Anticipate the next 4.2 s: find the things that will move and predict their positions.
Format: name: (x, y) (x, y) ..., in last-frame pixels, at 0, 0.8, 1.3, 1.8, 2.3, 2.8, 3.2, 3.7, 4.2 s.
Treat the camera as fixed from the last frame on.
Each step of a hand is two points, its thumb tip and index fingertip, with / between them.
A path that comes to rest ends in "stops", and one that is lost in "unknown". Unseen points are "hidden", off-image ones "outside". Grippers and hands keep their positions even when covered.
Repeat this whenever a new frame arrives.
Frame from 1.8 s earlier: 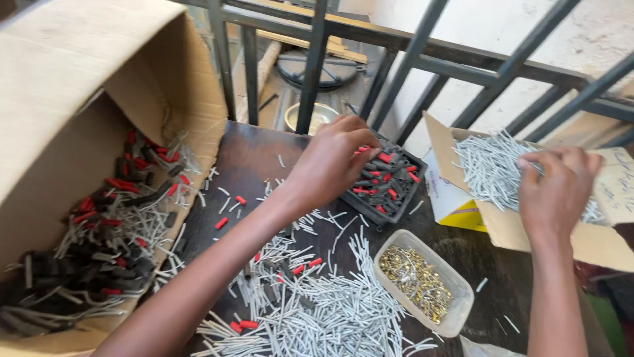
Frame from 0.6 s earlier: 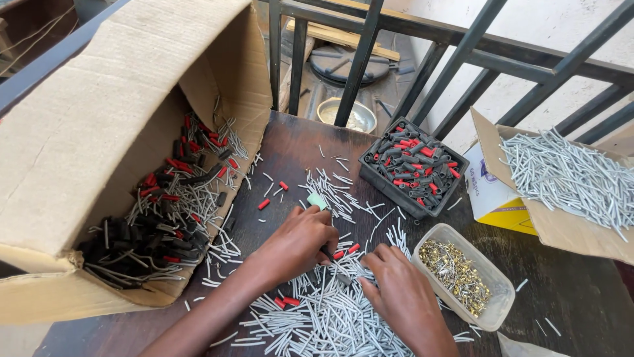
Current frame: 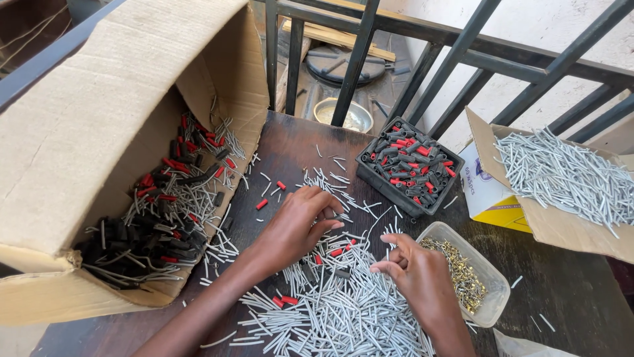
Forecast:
left hand: (343, 223)/(339, 214) (425, 139)/(429, 133) (435, 140)/(428, 147) (351, 155)/(351, 159) (310, 215)/(320, 196) (333, 226)/(334, 209) (331, 218)/(335, 200) (333, 215)/(336, 195) (364, 214)/(365, 193)
right hand: (374, 268)/(382, 237) (584, 194)/(578, 180) (600, 169)/(591, 168) (547, 172)/(540, 157) (361, 269)/(365, 249) (360, 271)/(366, 269) (372, 260)/(373, 256) (404, 247)/(395, 234) (444, 239)/(444, 232)

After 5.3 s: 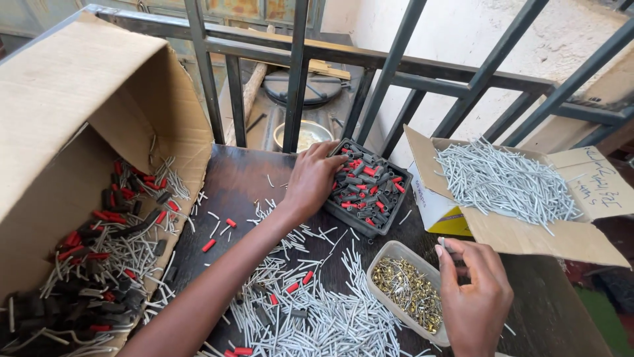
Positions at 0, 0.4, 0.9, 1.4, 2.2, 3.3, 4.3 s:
left hand: (338, 165)/(347, 155) (329, 179)/(320, 137) (199, 243)/(201, 211) (277, 259)/(273, 255) (287, 269)/(283, 272) (365, 165)/(362, 160) (301, 292)/(290, 286)
right hand: (442, 248)/(444, 242) (458, 235)/(459, 225) (520, 176)/(517, 171) (306, 311)/(310, 276) (315, 310)/(313, 305) (527, 186)/(532, 186) (315, 329)/(319, 303)

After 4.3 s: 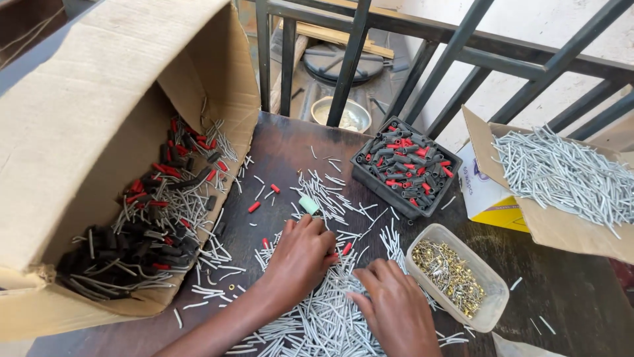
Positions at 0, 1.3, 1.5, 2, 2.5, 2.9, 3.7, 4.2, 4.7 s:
left hand: (337, 259)/(327, 252) (412, 138)/(405, 132) (407, 129)/(411, 124) (323, 222)/(321, 216) (354, 259)/(346, 253) (357, 250)/(346, 251) (391, 139)/(402, 136) (361, 147)/(363, 133) (305, 211)/(305, 199)
right hand: (348, 295)/(354, 273) (580, 197)/(590, 195) (570, 196)/(576, 186) (425, 237)/(419, 230) (349, 305)/(359, 288) (366, 297)/(360, 282) (563, 181)/(566, 177) (561, 190)/(556, 171) (327, 349)/(321, 273)

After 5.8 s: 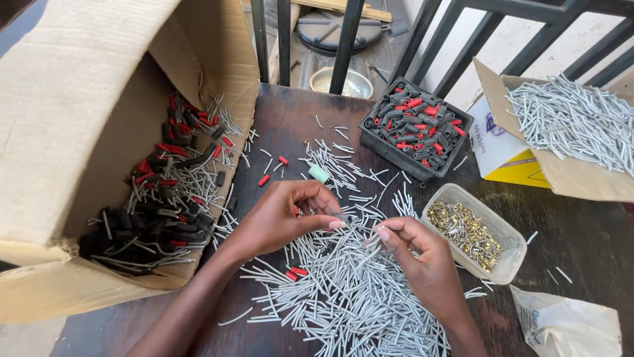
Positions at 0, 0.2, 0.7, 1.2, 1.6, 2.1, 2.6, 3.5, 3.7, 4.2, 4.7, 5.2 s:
black rubber sleeve: (340, 217) (341, 210) (336, 209) (368, 206) hidden hidden hidden hidden hidden hidden hidden hidden
black rubber sleeve: hidden hidden hidden hidden hidden hidden hidden hidden (316, 227) (331, 216) (345, 217) hidden
left hand: (343, 224)/(338, 218) (342, 219)/(340, 211) (341, 214)/(337, 211) (374, 214)/(366, 201) (463, 127)/(457, 112) (457, 119)/(460, 114) (405, 138)/(402, 116) (311, 230)/(312, 229) (310, 237)/(317, 223) (338, 229)/(332, 214) (355, 230)/(350, 216) (444, 124)/(442, 119)
right hand: (383, 232)/(373, 232) (380, 235)/(376, 235) (336, 256)/(334, 252) (426, 250)/(417, 244) (594, 180)/(599, 177) (604, 111)/(604, 113) (566, 121)/(559, 122) (358, 245)/(355, 233) (358, 244)/(359, 234) (367, 236)/(371, 238) (410, 217)/(399, 216) (612, 141)/(612, 142)

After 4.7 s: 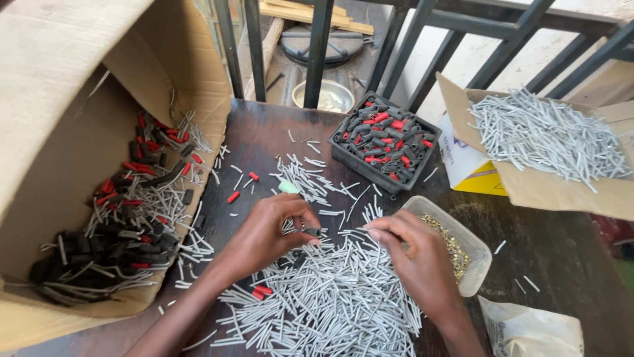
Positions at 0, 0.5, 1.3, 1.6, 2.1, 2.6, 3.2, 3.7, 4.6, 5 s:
black rubber sleeve: (299, 261) (299, 261) (299, 261) (299, 261) (299, 261) (302, 254) (305, 253) (325, 219) hidden hidden
short grey wire piece: hidden hidden hidden hidden hidden hidden (369, 259) (463, 222) hidden hidden
left hand: (321, 245)/(316, 231) (408, 137)/(405, 132) (398, 115)/(413, 103) (323, 202)/(316, 191) (298, 254)/(293, 248) (304, 265)/(306, 248) (296, 259)/(307, 250) (322, 225)/(323, 218) (410, 101)/(416, 115) (355, 170)/(349, 160)
right hand: (374, 231)/(364, 229) (566, 150)/(566, 151) (519, 146)/(512, 144) (343, 249)/(344, 233) (322, 271)/(321, 252) (344, 254)/(346, 249) (356, 264)/(357, 260) (463, 212)/(468, 206) (543, 115)/(544, 107) (376, 274)/(373, 234)

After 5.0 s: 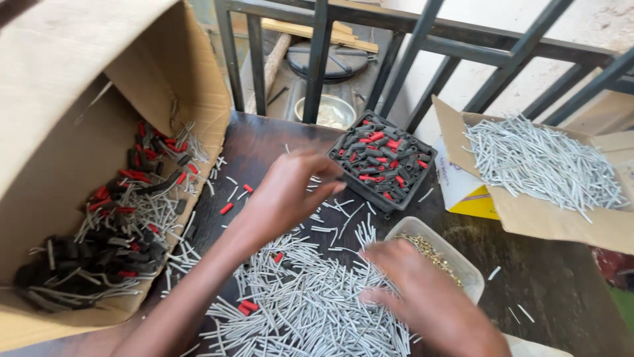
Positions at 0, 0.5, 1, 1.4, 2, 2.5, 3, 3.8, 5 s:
handful of grey wire pieces: hidden (362, 293) (348, 280) (378, 250) hidden hidden hidden hidden hidden
left hand: (344, 188)/(338, 178) outside/(305, 290) (308, 354)/(304, 289) (285, 320)/(287, 282) (253, 287)/(264, 263) (254, 281)/(258, 268) (260, 274)/(260, 268) (265, 258)/(264, 257) (452, 234)/(451, 221)
right hand: (362, 295)/(362, 253) outside/(352, 315) (346, 295)/(341, 258) (357, 257)/(364, 234) (289, 275)/(292, 243) (339, 296)/(337, 287) (284, 268)/(289, 265) (304, 267)/(306, 262) (572, 178)/(586, 179)

